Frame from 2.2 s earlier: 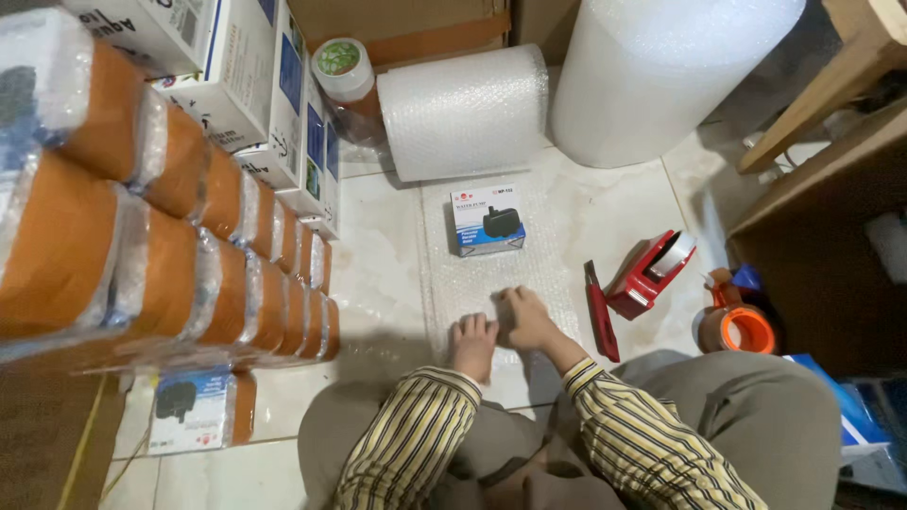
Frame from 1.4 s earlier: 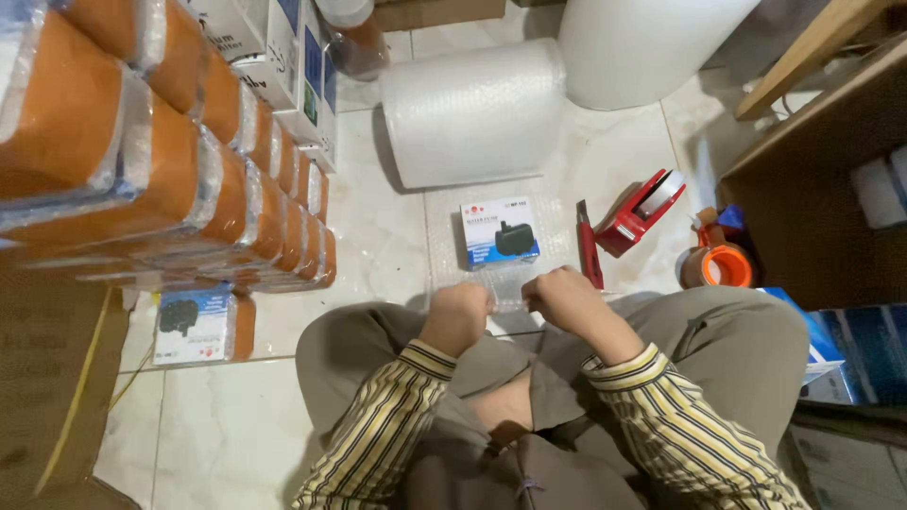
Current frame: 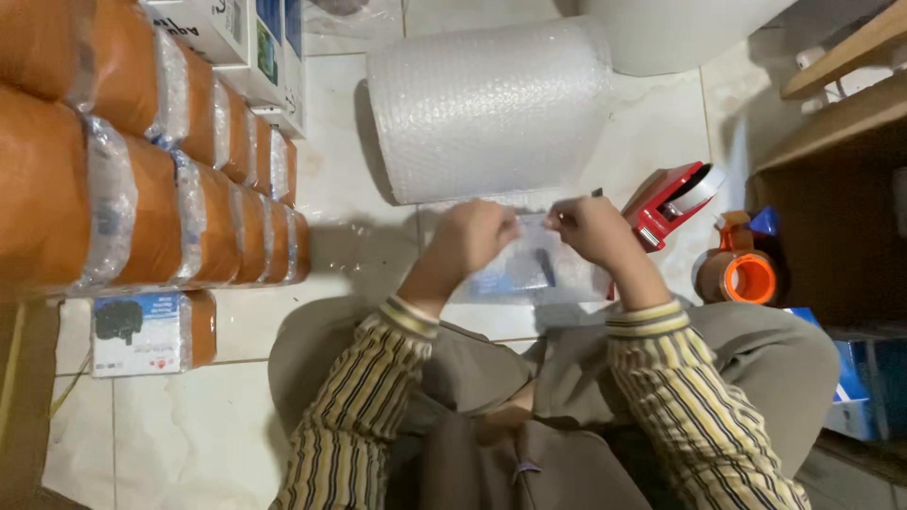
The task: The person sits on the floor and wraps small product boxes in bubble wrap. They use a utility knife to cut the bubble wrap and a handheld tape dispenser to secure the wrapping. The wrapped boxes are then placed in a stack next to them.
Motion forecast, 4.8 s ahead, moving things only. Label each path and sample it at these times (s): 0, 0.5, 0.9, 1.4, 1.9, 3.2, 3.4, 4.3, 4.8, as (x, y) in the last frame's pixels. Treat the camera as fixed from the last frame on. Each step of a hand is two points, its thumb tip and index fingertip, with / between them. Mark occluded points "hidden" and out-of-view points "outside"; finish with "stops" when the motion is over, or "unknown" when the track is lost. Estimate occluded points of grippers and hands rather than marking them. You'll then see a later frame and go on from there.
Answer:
blue and white water pump box: (510, 258) (510, 258) (510, 258) (510, 258) (510, 258) (510, 258) (510, 258) (505, 257) (513, 299)
small bubble wrap roll: (489, 111) (489, 111) (483, 94) (476, 87) (476, 87) (476, 87) (476, 87) (476, 87) (465, 93)
bubble wrap sheet: (517, 265) (507, 302) (507, 302) (507, 302) (507, 302) (511, 271) (515, 252) (519, 253) (526, 291)
red utility knife: (604, 234) (596, 224) (552, 201) (455, 193) (663, 170) (642, 271) stops
left hand: (522, 235)/(513, 234) (457, 241)/(453, 238) (447, 212)/(445, 153) (427, 212)/(438, 186) (425, 215)/(439, 187) (522, 325)/(514, 333) (496, 244)/(489, 251) (484, 212)/(483, 216) (452, 210)/(482, 196)
right hand: (551, 225)/(552, 225) (591, 255)/(601, 221) (553, 221)/(538, 196) (478, 199)/(470, 199) (656, 183)/(619, 171) (547, 358)/(545, 328) (535, 239)/(539, 237) (476, 243)/(483, 217) (486, 281)/(495, 257)

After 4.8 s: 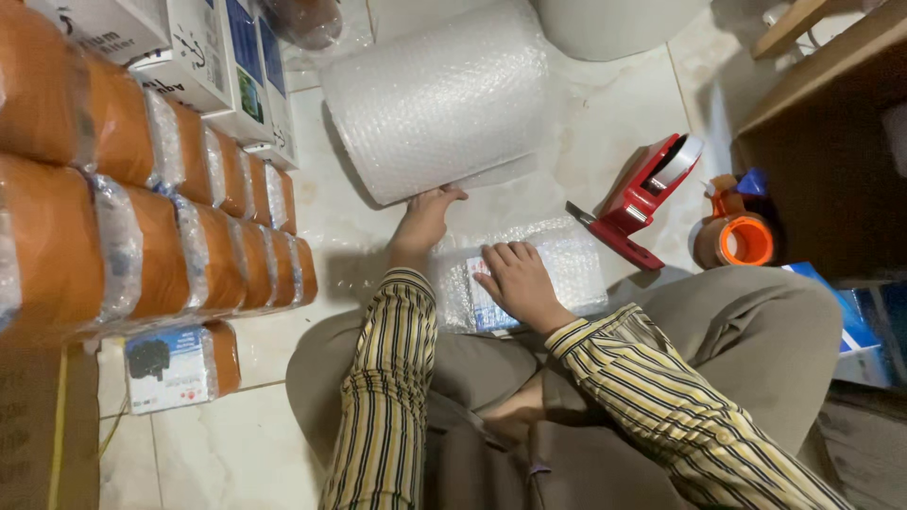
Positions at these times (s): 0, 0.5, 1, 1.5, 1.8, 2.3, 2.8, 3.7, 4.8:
blue and white water pump box: (507, 290) (506, 305) (505, 298) (507, 252) (512, 267) (498, 269) (505, 268) (511, 263) (492, 270)
bubble wrap sheet: (520, 282) (526, 289) (526, 292) (504, 256) (509, 271) (498, 270) (494, 276) (506, 268) (493, 272)
left hand: (439, 214)/(466, 196) (473, 218)/(485, 211) (503, 249)/(504, 252) (499, 234)/(496, 237) (509, 265)/(507, 263) (492, 278)/(496, 253) (508, 291)/(505, 257) (499, 280)/(513, 274) (498, 282)/(492, 275)
right hand: (477, 276)/(484, 253) (479, 289)/(485, 265) (477, 289)/(491, 269) (487, 276)/(490, 268) (509, 280)/(494, 279) (514, 271)/(517, 271) (510, 277)/(516, 276) (646, 192)/(642, 196) (494, 250)/(507, 256)

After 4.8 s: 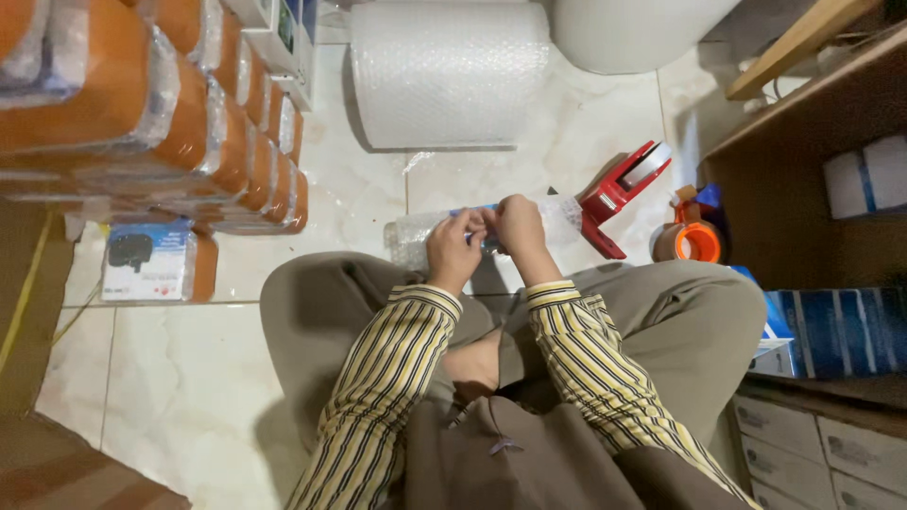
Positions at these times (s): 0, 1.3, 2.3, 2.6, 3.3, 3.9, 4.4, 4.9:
blue and white water pump box: (479, 229) (469, 214) (477, 230) (478, 229) (481, 232) stops
bubble wrap sheet: (479, 231) (468, 207) (477, 234) stops
left hand: (483, 234)/(479, 225) (470, 216)/(460, 190) (475, 208)/(473, 181) (475, 213)/(479, 184) (484, 231)/(476, 213) (487, 246)/(490, 215) (480, 248)/(498, 236) (493, 256)/(492, 236)
right hand: (484, 211)/(494, 220) (493, 212)/(488, 179) (496, 211)/(491, 185) (484, 214)/(487, 185) (495, 223)/(489, 210) (492, 222)/(492, 214) (612, 192)/(615, 198) (593, 209)/(592, 214)

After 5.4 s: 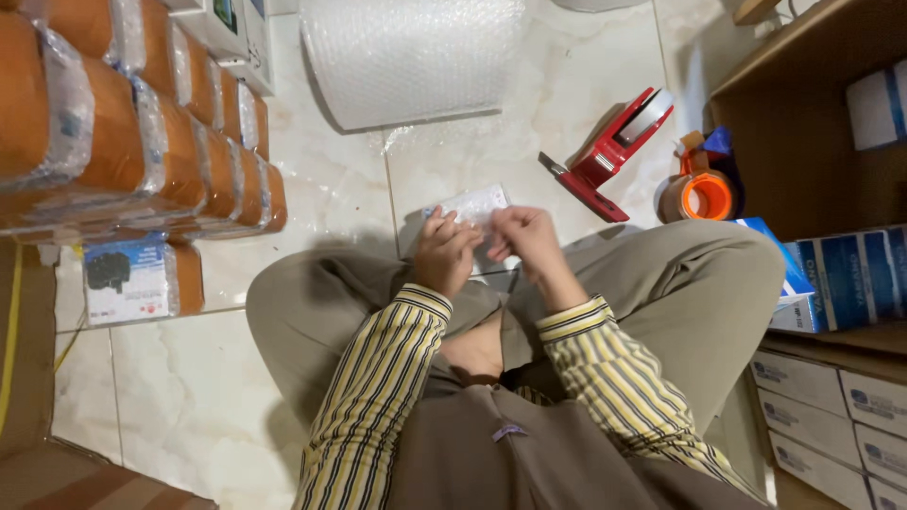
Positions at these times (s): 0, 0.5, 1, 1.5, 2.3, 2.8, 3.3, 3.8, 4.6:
blue and white water pump box: (469, 220) (472, 222) (469, 213) (476, 201) (475, 211) (463, 182) (467, 185) (473, 204) (473, 201)
bubble wrap sheet: (469, 222) (472, 223) (469, 213) (476, 189) (475, 197) (463, 174) (470, 173) (474, 189) (473, 201)
left hand: (482, 234)/(475, 233) (482, 245)/(461, 238) (477, 221)/(450, 199) (477, 220)/(408, 173) (495, 242)/(428, 170) (481, 214)/(408, 168) (477, 205)/(457, 175) (476, 193)/(465, 200) (458, 182)/(466, 159)
right hand: (491, 214)/(491, 226) (479, 229)/(504, 243) (504, 230)/(517, 232) (524, 222)/(519, 179) (522, 244)/(494, 174) (543, 203)/(554, 161) (503, 189)/(506, 158) (493, 186)/(496, 170) (479, 196)/(472, 182)

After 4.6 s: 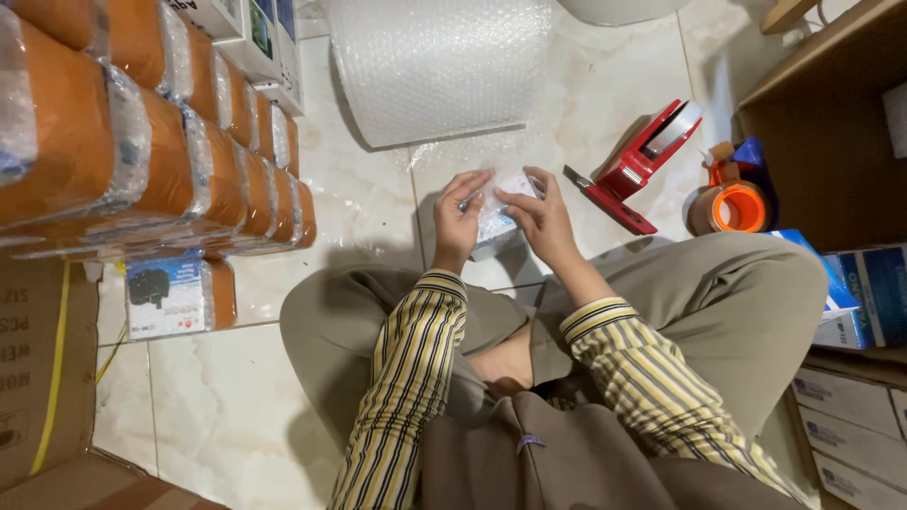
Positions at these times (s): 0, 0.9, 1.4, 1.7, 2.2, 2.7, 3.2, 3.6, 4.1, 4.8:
blue and white water pump box: (499, 211) (496, 210) (502, 211) (501, 210) (501, 205) (499, 206) (507, 205) (501, 197) (520, 207) (504, 208)
bubble wrap sheet: (499, 211) (496, 210) (502, 211) (501, 210) (501, 205) (499, 206) (507, 205) (501, 197) (520, 207) (504, 208)
orange and blue handheld tape dispenser: (730, 198) (730, 198) (730, 198) (730, 198) (730, 198) (730, 198) (730, 198) (732, 189) (730, 168) (573, 217)
left hand: (483, 192)/(492, 170) (504, 212)/(489, 173) (503, 205)/(507, 196) (498, 212)/(510, 205) (516, 224)/(510, 202) (518, 226)/(519, 225) (522, 221)/(506, 201) (508, 212)/(475, 179) (522, 220)/(514, 173) (561, 275)/(560, 169)
right hand: (505, 206)/(497, 193) (508, 202)/(505, 192) (515, 207)/(511, 184) (650, 171)/(652, 171) (620, 179)/(626, 182) (507, 199)/(518, 215) (528, 219)/(547, 208) (722, 168)/(759, 148) (745, 173)/(764, 177) (588, 246)/(551, 203)

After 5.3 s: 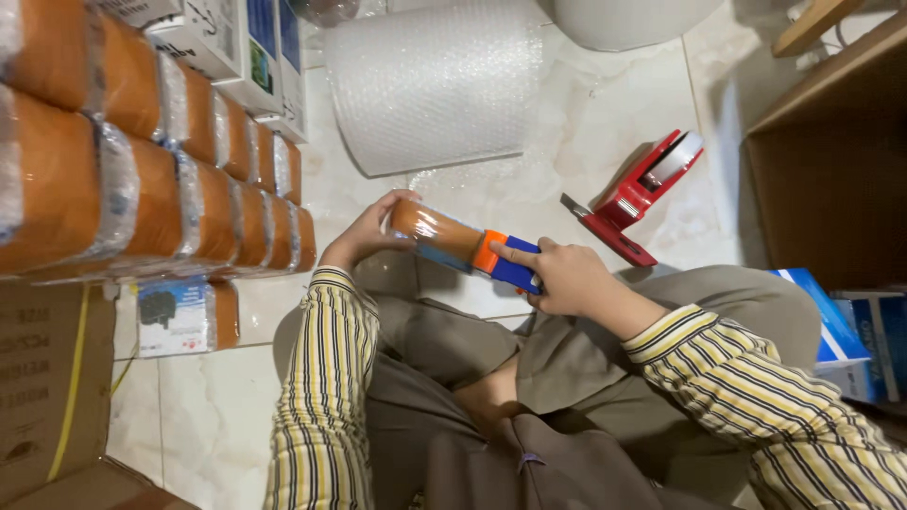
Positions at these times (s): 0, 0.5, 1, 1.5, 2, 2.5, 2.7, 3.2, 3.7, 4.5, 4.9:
blue and white water pump box: (437, 237) (445, 239) (431, 230) (435, 232) (457, 239) (449, 232) (457, 243) (432, 244) (429, 252) (499, 229) (430, 249)
bubble wrap sheet: (437, 237) (445, 239) (431, 230) (435, 232) (457, 239) (449, 232) (457, 243) (432, 244) (429, 252) (499, 229) (430, 249)
orange and blue handheld tape dispenser: (513, 264) (486, 250) (486, 252) (502, 264) (497, 255) (520, 268) (522, 275) (551, 270) (759, 200) (716, 231) (716, 231)
left hand: (417, 248)/(419, 198) (479, 279)/(480, 218) (458, 267)/(473, 210) (416, 246)/(420, 189) (476, 286)/(487, 215) (438, 244)/(444, 188) (460, 262)/(477, 206) (470, 239)/(443, 222) (464, 284)/(418, 197) (503, 308)/(455, 242) (432, 290)/(416, 273)
right hand: (533, 299)/(497, 245) (517, 289)/(482, 228) (510, 289)/(479, 233) (525, 298)/(494, 246) (519, 295)/(491, 232) (543, 302)/(511, 254) (542, 306)/(509, 254) (562, 284)/(546, 250) (792, 192)/(801, 163) (571, 178)/(531, 198) (469, 256)/(480, 201)

